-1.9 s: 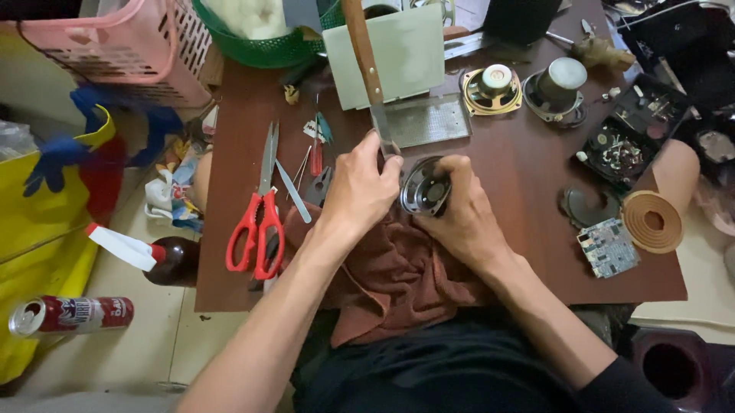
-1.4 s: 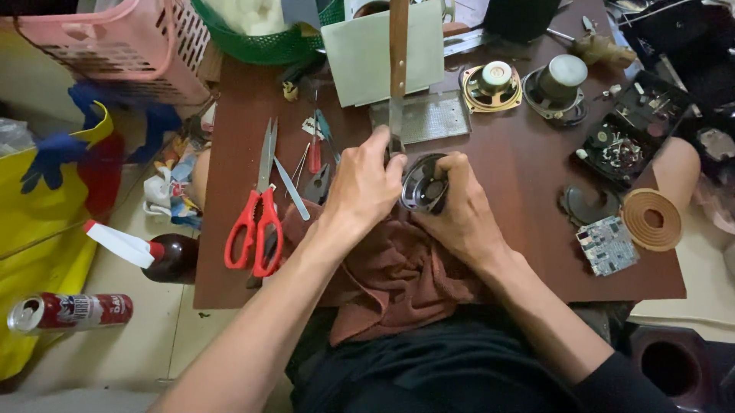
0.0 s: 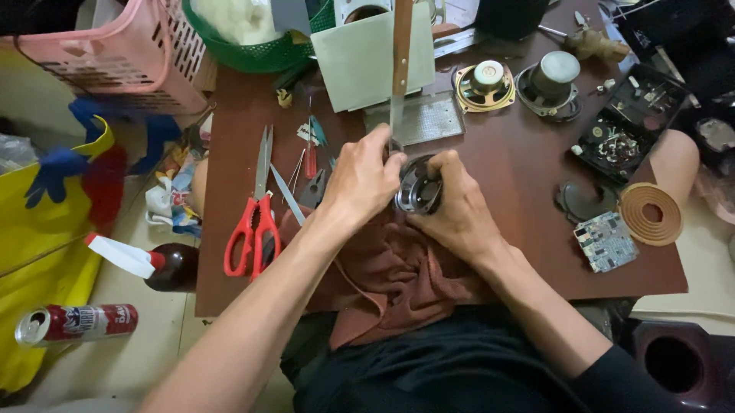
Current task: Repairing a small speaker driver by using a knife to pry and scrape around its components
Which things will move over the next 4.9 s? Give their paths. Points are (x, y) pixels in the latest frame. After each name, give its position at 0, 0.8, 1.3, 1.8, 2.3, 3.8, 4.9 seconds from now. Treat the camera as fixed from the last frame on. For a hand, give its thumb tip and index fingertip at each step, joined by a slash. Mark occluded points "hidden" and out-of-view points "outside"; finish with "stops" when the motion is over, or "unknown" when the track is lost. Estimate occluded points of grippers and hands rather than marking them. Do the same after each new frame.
wooden-handled knife: (400, 83) (394, 84) (372, 93) (342, 106) (346, 110) (339, 110) (373, 233)
small black speaker driver with silver rim: (419, 186) (418, 185) (420, 186) (421, 186) (425, 191) (426, 188) (431, 219)
left hand: (400, 159)/(393, 153) (398, 157)/(392, 154) (391, 164)/(391, 158) (383, 164)/(382, 164) (386, 173)/(385, 172) (386, 172)/(383, 167) (413, 200)/(413, 198)
right hand: (407, 213)/(432, 177) (408, 211)/(431, 178) (410, 210)/(435, 174) (413, 209)/(438, 175) (414, 208)/(443, 185) (402, 215)/(442, 176) (416, 251)/(443, 181)

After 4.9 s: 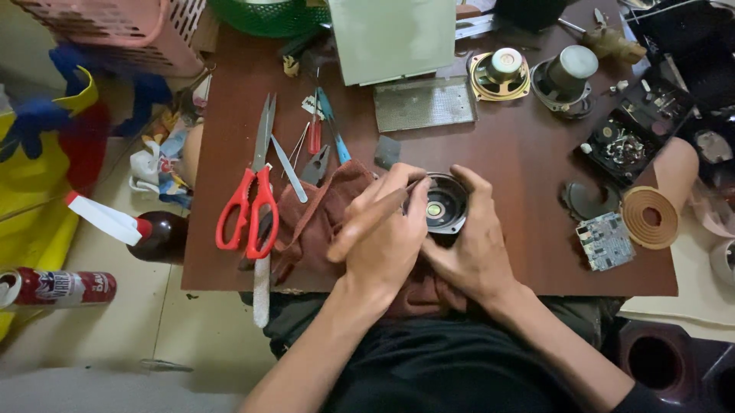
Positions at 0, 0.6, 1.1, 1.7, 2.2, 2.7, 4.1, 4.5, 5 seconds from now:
wooden-handled knife: (381, 213) (415, 209) (391, 170) (360, 126) (364, 148) (369, 154) (389, 145) (391, 134) (394, 125)
small black speaker driver with silver rim: (440, 204) (448, 203) (444, 194) (437, 199) (449, 193) (450, 193) (446, 187) stops
left hand: (426, 182)/(426, 179) (444, 187)/(443, 186) (438, 177)/(437, 173) (418, 168)/(420, 163) (422, 176)/(415, 174) (424, 177)/(419, 175) (419, 176)/(413, 183) (421, 162)/(416, 170) (432, 154)/(422, 166)
right hand: (421, 236)/(457, 165) (427, 231)/(469, 153) (431, 228)/(481, 153) (432, 227)/(459, 168) (441, 204)/(472, 163) (446, 207)/(468, 164) (444, 194)/(452, 161) (439, 200)/(449, 165) (445, 194)/(450, 163)

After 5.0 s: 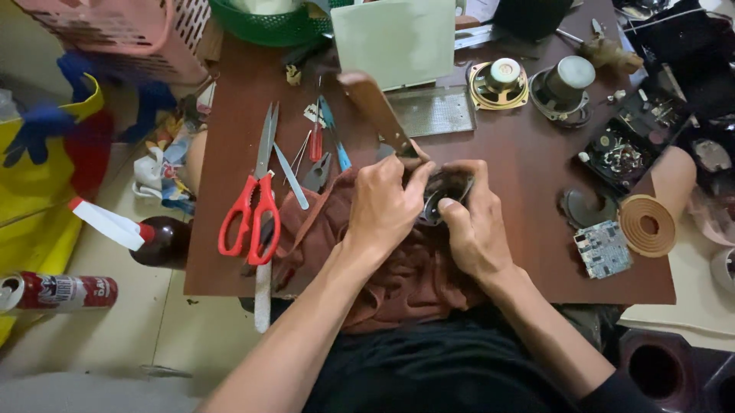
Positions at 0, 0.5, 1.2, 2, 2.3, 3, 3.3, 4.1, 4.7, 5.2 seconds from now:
wooden-handled knife: (394, 134) (356, 121) (366, 116) (379, 115) (386, 113) (341, 151) (349, 148) (352, 127) (374, 130) (390, 131)
left hand: (431, 163)/(421, 174) (406, 175)/(402, 178) (411, 182)/(405, 184) (413, 180)/(406, 186) (410, 186)/(407, 191) (402, 181)/(400, 180) (407, 185)/(404, 185) (409, 185)/(402, 189) (406, 188)/(397, 195) (412, 189)/(404, 189)
right hand: (444, 202)/(449, 171) (443, 201)/(444, 168) (446, 194)/(439, 168) (452, 189)/(440, 169) (451, 190)/(439, 171) (452, 199)/(440, 168) (455, 202)/(442, 170) (461, 198)/(443, 167) (447, 201)/(435, 170) (444, 200)/(434, 170)

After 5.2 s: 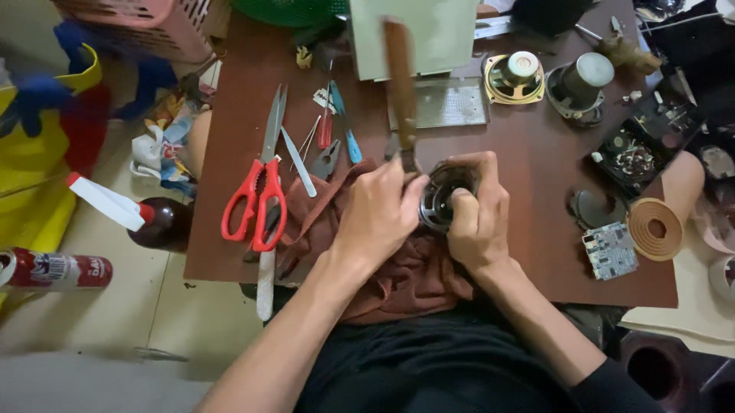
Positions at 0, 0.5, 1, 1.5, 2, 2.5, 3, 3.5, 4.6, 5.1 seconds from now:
wooden-handled knife: (405, 119) (420, 125) (432, 178) (383, 185) (364, 217) (415, 279) (396, 255) (397, 250) (404, 207) (373, 211)
small black speaker driver with silver rim: (448, 194) (446, 194) (445, 199) (446, 194) (447, 194) (447, 189) (444, 190) (444, 189) (452, 183) (445, 179)
left hand: (424, 180)/(416, 180) (429, 190)/(421, 184) (425, 202)/(425, 182) (415, 207)/(411, 203) (425, 196)/(426, 199) (418, 213)/(427, 209) (421, 209)/(421, 211) (413, 208)/(417, 207) (427, 168)/(427, 178) (419, 184)/(420, 181)
right hand: (458, 193)/(449, 162) (459, 189)/(448, 161) (455, 192)/(449, 168) (453, 188)/(447, 168) (457, 193)/(452, 160) (455, 191)/(453, 158) (456, 193)/(450, 160) (457, 192)/(450, 159) (467, 174)/(469, 146) (468, 148)/(488, 135)

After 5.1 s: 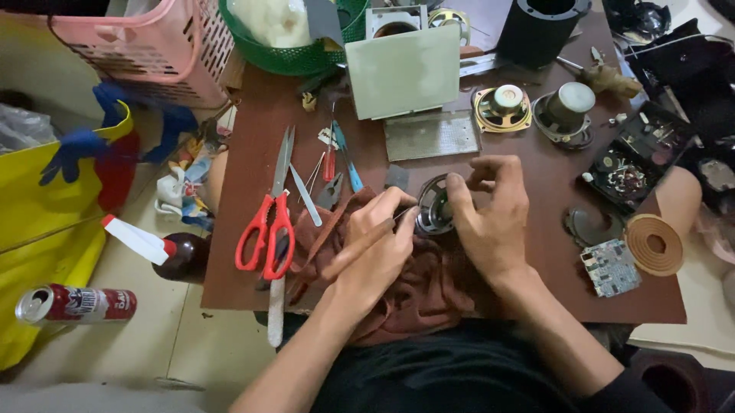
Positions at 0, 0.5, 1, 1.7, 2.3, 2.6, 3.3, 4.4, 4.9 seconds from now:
wooden-handled knife: (373, 237) (369, 208) (391, 214) (388, 187) (340, 159) (350, 146) (391, 117) (378, 116) (366, 126)
small black speaker driver with silver rim: (439, 205) (441, 197) (441, 197) (442, 193) (450, 195) stops
left hand: (415, 211)/(415, 208) (416, 210)/(413, 207) (419, 204)/(416, 206) (418, 194)/(414, 191) (412, 189)/(401, 192) (417, 180)/(407, 193) (418, 177)/(413, 177) (416, 183)/(402, 185) (413, 183)/(410, 190)
right hand: (457, 176)/(476, 164) (437, 217)/(455, 162) (421, 228)/(448, 157) (420, 220)/(447, 154) (421, 224)/(459, 157) (422, 231)/(471, 167) (424, 228)/(467, 168) stops

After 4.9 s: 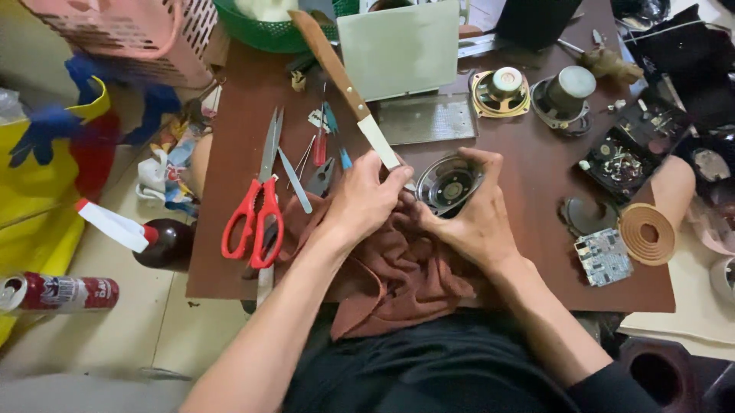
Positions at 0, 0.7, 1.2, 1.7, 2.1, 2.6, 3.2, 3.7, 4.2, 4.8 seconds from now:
wooden-handled knife: (358, 108) (382, 117) (389, 116) (377, 106) (375, 105) (379, 108) (402, 97) (428, 88) (409, 84) (393, 110)
left hand: (408, 169)/(404, 176) (406, 182)/(407, 174) (411, 177)/(410, 170) (412, 175)/(407, 176) (412, 169)/(407, 173) (416, 177)/(411, 172) (420, 159)/(412, 159) (439, 150)/(431, 148) (428, 153)/(422, 154) (422, 175)/(415, 175)

